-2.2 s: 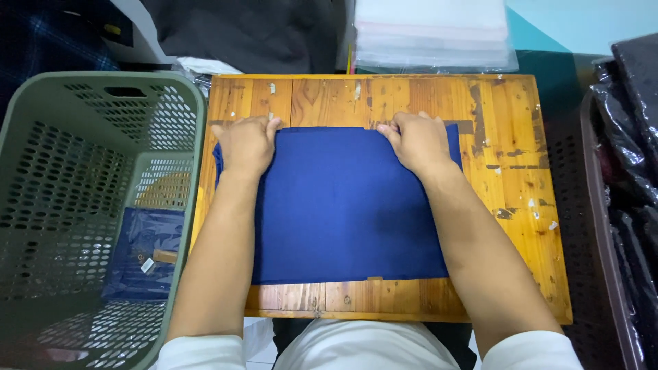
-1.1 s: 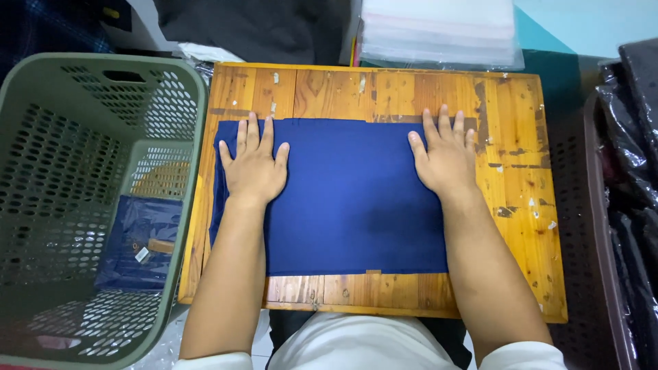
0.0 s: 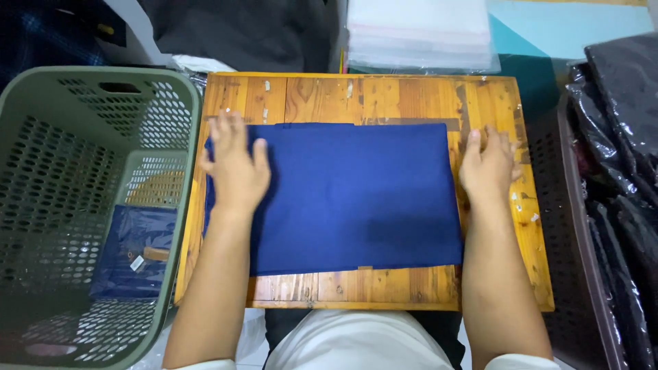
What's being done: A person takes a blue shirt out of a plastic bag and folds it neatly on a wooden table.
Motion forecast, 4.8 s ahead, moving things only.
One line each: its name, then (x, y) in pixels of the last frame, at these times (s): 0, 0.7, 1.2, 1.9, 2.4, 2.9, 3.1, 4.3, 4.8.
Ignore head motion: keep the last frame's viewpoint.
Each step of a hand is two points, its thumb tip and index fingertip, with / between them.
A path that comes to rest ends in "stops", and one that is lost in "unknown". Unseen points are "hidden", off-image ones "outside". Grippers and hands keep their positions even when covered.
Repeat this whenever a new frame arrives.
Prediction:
blue shirt with brown trim: (331, 197) (339, 197) (356, 195) (356, 193) (349, 195) (344, 203) (343, 205) (344, 202) (348, 209)
left hand: (264, 146)/(242, 118) (357, 212)/(340, 169) (359, 180)/(363, 150) (307, 224)/(279, 192) (283, 176)/(277, 148) (287, 185)/(291, 160) (291, 252)/(304, 227) (261, 307)/(288, 284) (253, 284)/(279, 269)
right hand: (471, 133)/(487, 130) (442, 182)/(446, 168) (448, 238)/(460, 239) (406, 156)/(401, 139) (415, 207)/(403, 183) (420, 238)/(412, 215) (420, 257)/(402, 237) (425, 303)/(393, 284) (453, 291)/(418, 266)

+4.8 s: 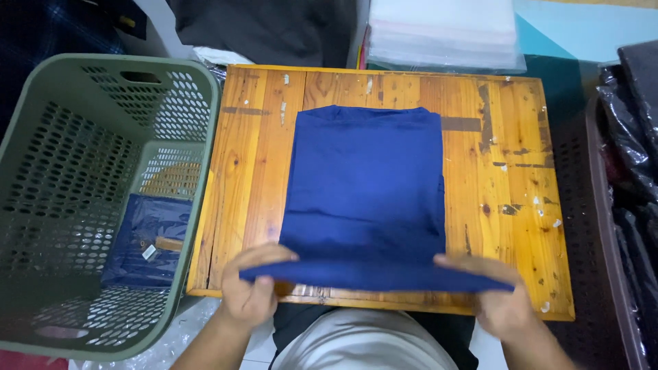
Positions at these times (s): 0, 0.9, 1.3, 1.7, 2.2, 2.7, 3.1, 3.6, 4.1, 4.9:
blue shirt with brown trim: (366, 203) (368, 174) (365, 169) (366, 173) (364, 175) (361, 171) (358, 169) (404, 209) (410, 212) (381, 197)
left hand: (270, 273)/(295, 261) (294, 155)/(298, 145) (302, 152)/(289, 144) (294, 192)/(299, 164) (303, 207)/(300, 178) (307, 175)/(286, 158) (310, 236)/(298, 200) (395, 326)/(440, 308) (324, 155)/(312, 131) (311, 189)/(291, 177)
right hand: (474, 292)/(435, 266) (437, 159)/(429, 159) (419, 158)/(441, 129) (427, 203)/(426, 172) (421, 211)/(432, 175) (418, 183)/(442, 159) (413, 171)/(429, 125) (508, 203)/(493, 206) (510, 236)/(541, 207) (398, 222)/(417, 180)

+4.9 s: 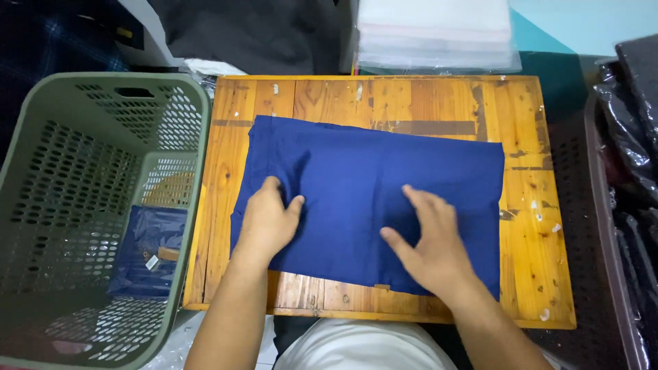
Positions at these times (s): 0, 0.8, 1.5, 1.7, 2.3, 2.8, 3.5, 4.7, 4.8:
blue shirt with brown trim: (370, 206) (361, 211) (374, 209) (368, 209) (433, 208) (393, 208) (395, 197) (318, 198) (317, 200)
left hand: (300, 200)/(280, 188) (323, 204)/(325, 178) (381, 227)/(386, 179) (310, 249)/(310, 212) (396, 223)/(403, 188) (316, 208)/(314, 172) (468, 236)/(475, 193) (365, 208)/(376, 185) (350, 176)/(352, 166)
right hand: (388, 231)/(405, 188) (344, 192)/(350, 180) (389, 206)/(385, 187) (392, 201)/(387, 185) (607, 209)/(620, 179) (583, 199)/(586, 175) (618, 186)/(617, 171) (383, 183)/(381, 133) (375, 192)/(375, 140)

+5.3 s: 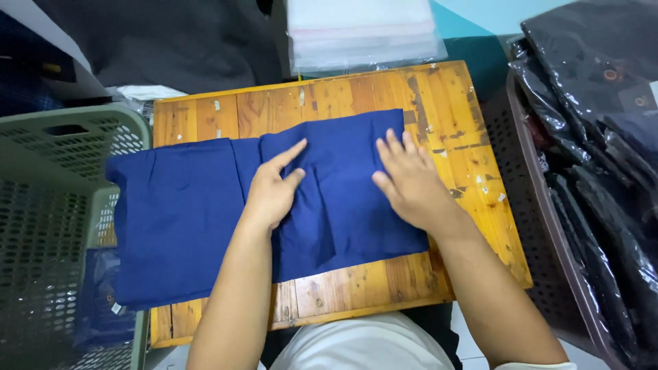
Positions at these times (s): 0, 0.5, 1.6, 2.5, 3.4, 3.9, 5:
blue shirt with brown trim: (269, 206) (271, 207) (278, 207) (277, 206) (274, 209) (275, 207) (308, 214)
left hand: (305, 174)/(303, 141) (291, 187)/(287, 154) (307, 254)/(306, 212) (372, 220)/(348, 178) (330, 263)/(310, 187) (312, 236)/(294, 186) (308, 222)/(311, 193)
right hand: (377, 177)/(379, 143) (365, 205)/(375, 159) (374, 204)/(370, 172) (418, 158)/(414, 135) (401, 176)/(415, 150) (416, 186)/(411, 163) (308, 188)/(300, 167)

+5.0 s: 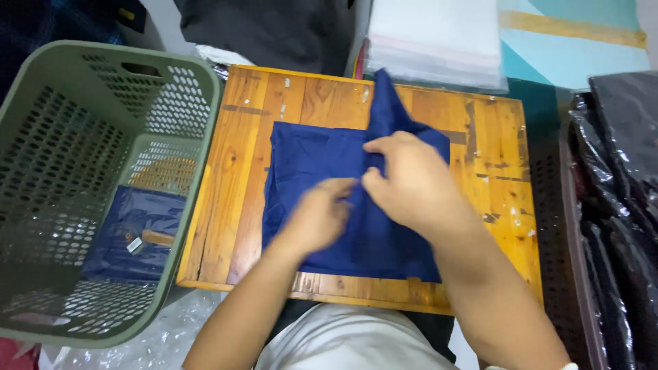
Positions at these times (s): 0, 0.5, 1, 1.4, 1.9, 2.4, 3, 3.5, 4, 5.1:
blue shirt with brown trim: (357, 197) (352, 197) (353, 198) (350, 201) (350, 203) (343, 202) (343, 193) (338, 196) (342, 191) (338, 189)
left hand: (349, 207)/(359, 182) (303, 230)/(293, 191) (304, 238)/(310, 217) (300, 230)/(291, 217) (287, 202)/(283, 208) (284, 200)/(283, 184) (277, 167)/(266, 140) (272, 164)/(283, 147) (310, 177)/(298, 142) (326, 177)/(304, 149)
right hand: (372, 171)/(367, 151) (293, 185)/(290, 165) (468, 196)/(471, 179) (419, 195)/(428, 169) (419, 182)/(431, 158) (409, 177)/(416, 160) (410, 166)/(415, 150) (406, 170)/(407, 151) (397, 165)/(401, 142) (355, 233)/(369, 185)

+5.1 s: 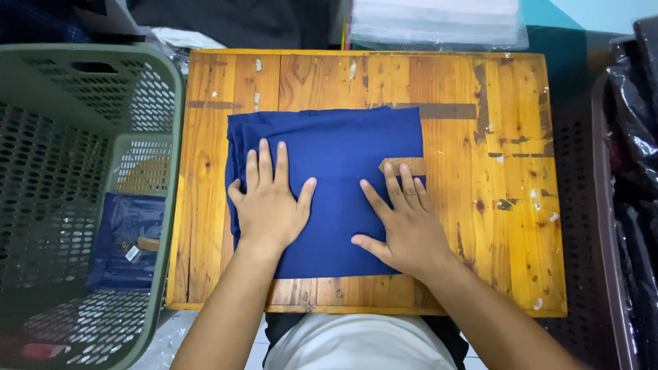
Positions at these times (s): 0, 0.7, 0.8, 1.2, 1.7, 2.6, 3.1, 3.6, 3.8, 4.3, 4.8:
blue shirt with brown trim: (328, 192) (329, 195) (331, 195) (329, 200) (336, 204) (378, 225) (396, 257) (370, 183) stops
left hand: (312, 182)/(286, 149) (312, 148)/(288, 122) (298, 145)/(274, 120) (265, 198)/(212, 162) (274, 217)/(258, 173) (299, 236)/(287, 187) (319, 252)/(306, 205) (328, 137)/(312, 124) (300, 179)/(277, 152) (290, 223)/(293, 212) (298, 243)/(284, 211)
right hand: (351, 240)/(363, 184) (352, 165)/(367, 127) (356, 162)/(373, 125) (339, 200)/(356, 148) (303, 280)/(288, 224) (464, 226)/(468, 204) (519, 212)/(508, 180) (430, 114)/(439, 114) (437, 133)/(464, 111) (351, 265)/(351, 218) (338, 213)/(345, 176)

